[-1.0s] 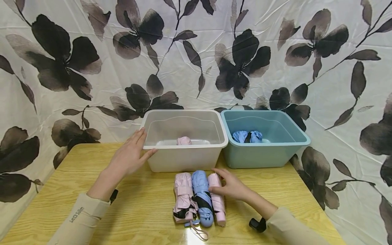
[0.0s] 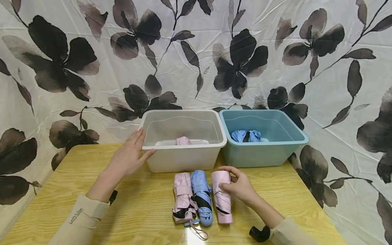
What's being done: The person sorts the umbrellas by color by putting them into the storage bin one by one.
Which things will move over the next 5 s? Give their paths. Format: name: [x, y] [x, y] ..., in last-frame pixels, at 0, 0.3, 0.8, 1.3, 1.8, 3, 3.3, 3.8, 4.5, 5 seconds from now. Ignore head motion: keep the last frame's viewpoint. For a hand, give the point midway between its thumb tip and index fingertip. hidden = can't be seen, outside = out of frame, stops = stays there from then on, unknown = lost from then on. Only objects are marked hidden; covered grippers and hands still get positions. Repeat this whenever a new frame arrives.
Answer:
slim pink folded umbrella: [222, 197] [223, 187] [225, 158] [213, 126] [200, 121] [195, 138] stops
right hand: [213, 176] [217, 167] [222, 139] [212, 108] [197, 106] [188, 134] [185, 138] [183, 137] [187, 129] [200, 138]

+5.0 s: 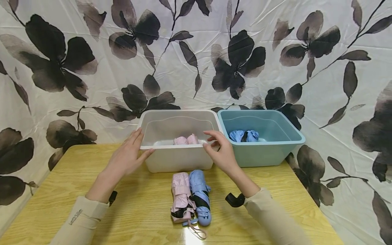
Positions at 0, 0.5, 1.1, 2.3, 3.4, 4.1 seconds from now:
blue folded umbrella: [200, 197] [200, 197] [200, 197] [202, 196] [217, 172] [256, 136]
right hand: [198, 138] [198, 164] [189, 180] [193, 180] [213, 160] [256, 126]

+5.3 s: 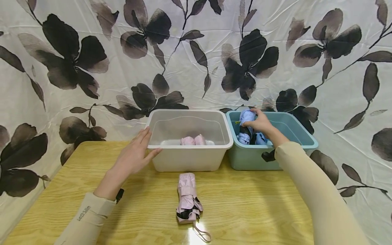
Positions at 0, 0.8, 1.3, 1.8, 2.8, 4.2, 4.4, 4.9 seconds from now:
blue folded umbrella: [246, 126] [239, 133] stops
right hand: [241, 117] [230, 131] [230, 131] [231, 126] [226, 136] [175, 183] [176, 184] [180, 184]

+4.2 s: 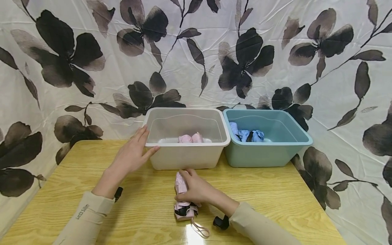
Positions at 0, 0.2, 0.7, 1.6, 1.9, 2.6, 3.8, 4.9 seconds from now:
pink and black folded umbrella with strap: [184, 195] [184, 195] [186, 195] [191, 185] [196, 172] [197, 126] [172, 124] [167, 137]
right hand: [172, 181] [174, 182] [177, 182] [185, 172] [192, 159] [195, 115] [167, 115] [163, 135]

